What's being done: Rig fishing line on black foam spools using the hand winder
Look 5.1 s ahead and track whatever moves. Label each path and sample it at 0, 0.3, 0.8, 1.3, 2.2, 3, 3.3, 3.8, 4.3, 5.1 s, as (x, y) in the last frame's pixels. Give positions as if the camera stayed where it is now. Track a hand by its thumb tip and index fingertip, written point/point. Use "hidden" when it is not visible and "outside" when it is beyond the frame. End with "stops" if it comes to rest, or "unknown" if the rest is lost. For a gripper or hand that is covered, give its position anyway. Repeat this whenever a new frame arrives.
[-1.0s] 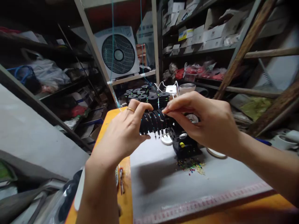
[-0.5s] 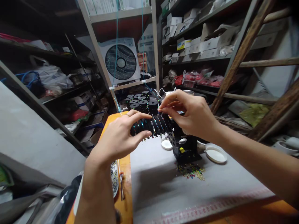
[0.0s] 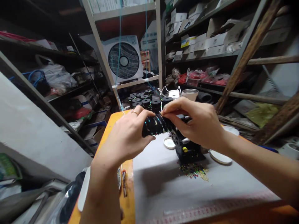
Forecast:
long stack of black foam spools: (156, 125) (153, 125) (151, 126) (151, 126) (149, 126) (159, 125) (161, 124) (157, 126) (155, 126) (154, 125)
left hand: (150, 135)/(155, 118) (153, 134)/(155, 117) (152, 134)/(155, 118) (152, 134)/(155, 118) (151, 132)/(153, 119) (152, 134)/(152, 118) (153, 139)/(155, 115) (157, 133)/(157, 115) stops
right hand: (168, 115)/(165, 114) (163, 115)/(160, 114) (161, 116)/(157, 118) (161, 116)/(157, 118) (163, 132)/(160, 137) (179, 174)/(177, 176) (181, 167)/(179, 170) (164, 118)/(162, 120) (163, 120)/(160, 122) (168, 128)/(160, 130)

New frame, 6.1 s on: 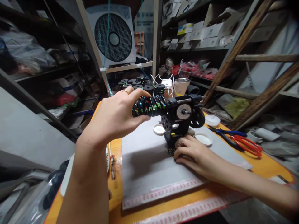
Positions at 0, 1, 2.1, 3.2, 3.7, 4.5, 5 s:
left hand: (146, 116)/(148, 98) (148, 117)/(154, 97) (148, 117)/(151, 97) (147, 116)/(151, 96) (147, 115)/(151, 96) (155, 113)/(157, 93) (154, 114)/(155, 93)
right hand: (177, 157)/(176, 161) (170, 103)/(172, 96) (165, 103)/(166, 105) (185, 147)/(176, 146) (182, 154)/(182, 157) (179, 121)/(175, 122) (175, 129)/(172, 127)

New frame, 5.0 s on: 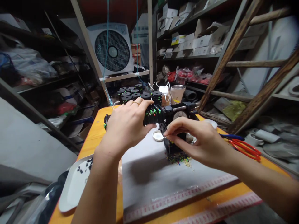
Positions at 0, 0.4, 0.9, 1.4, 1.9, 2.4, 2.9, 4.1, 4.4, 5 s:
long stack of black foam spools: (153, 114) (153, 115) (152, 115) (152, 115) (150, 115) (152, 114) (155, 115) (158, 117) (158, 118) hidden
short stack of black foam spools: (107, 121) (107, 122) (107, 121) (107, 121) (107, 122) (107, 121) (109, 124) (113, 124) stops
left hand: (152, 123)/(151, 103) (153, 122)/(153, 104) (153, 122)/(153, 104) (151, 122)/(153, 105) (152, 121)/(152, 106) (152, 122)/(151, 98) (149, 108)/(152, 105) (158, 123)/(164, 110) (162, 122)/(166, 110) (164, 109)/(163, 111)
right hand: (172, 137)/(169, 135) (174, 114)/(171, 112) (167, 109)/(164, 106) (167, 110)/(164, 113) (169, 127)/(157, 127) (173, 156)/(170, 159) (171, 154)/(167, 157) (172, 157)/(167, 156) (172, 157)/(169, 157) (167, 155)/(165, 158)

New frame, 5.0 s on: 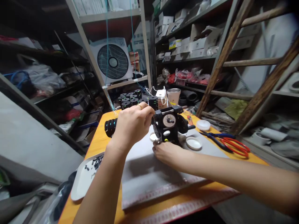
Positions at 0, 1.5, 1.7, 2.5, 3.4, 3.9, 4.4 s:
long stack of black foam spools: hidden (144, 119) (148, 119) (147, 116) (146, 115) (146, 117) (138, 120)
left hand: (151, 114)/(152, 115) (148, 124)/(151, 109) (152, 124)/(151, 112) (151, 123)/(149, 109) (152, 122)/(150, 112) (148, 122)/(146, 104) (103, 125)/(107, 118)
right hand: (162, 153)/(160, 156) (170, 113)/(167, 110) (161, 110)/(157, 112) (155, 112)/(151, 114) (155, 113)/(150, 116) (166, 129)/(161, 111) (199, 133)/(191, 130)

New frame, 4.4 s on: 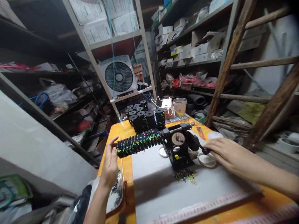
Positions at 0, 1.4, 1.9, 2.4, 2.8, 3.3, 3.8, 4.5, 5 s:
black hand winder with crank: (178, 147) (179, 151) (179, 151) (171, 156) stops
small black stopper ring: hidden hidden hidden (159, 203) (165, 199) stops
left hand: (114, 147)/(117, 138) (115, 146)/(114, 140) (112, 145)/(111, 139) (158, 209)/(159, 188) (155, 199)/(157, 184) (118, 164)/(115, 153) (123, 161)/(116, 144) (120, 163)/(108, 151) (126, 165)/(116, 150)
right hand: (210, 151)/(201, 147) (220, 142)/(208, 140) (221, 143)/(207, 138) unknown

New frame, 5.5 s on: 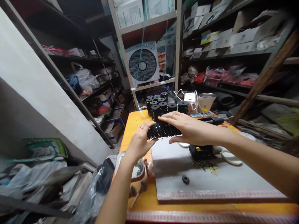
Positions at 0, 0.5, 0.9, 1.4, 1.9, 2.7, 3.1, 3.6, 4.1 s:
long stack of black foam spools: (169, 129) (164, 131) (162, 131) (163, 130) (164, 129) (174, 128) stops
short stack of black foam spools: (153, 131) (150, 132) (148, 132) (144, 132) (141, 134) (153, 175) (163, 184) (164, 187) (171, 189)
left hand: (156, 140)/(157, 123) (156, 138)/(155, 125) (154, 138)/(154, 125) (149, 139)/(148, 126) (147, 141)/(143, 128) (149, 174)/(148, 161) (160, 180)/(155, 169) (162, 186)/(154, 173) (160, 181)/(163, 172)
right hand: (171, 141)/(159, 118) (160, 138)/(152, 120) (160, 135)/(151, 121) (163, 134)/(152, 119) (163, 134)/(152, 118) (168, 168)/(160, 164) (182, 188)/(176, 189) (188, 186)/(193, 178) (199, 186)/(190, 180)

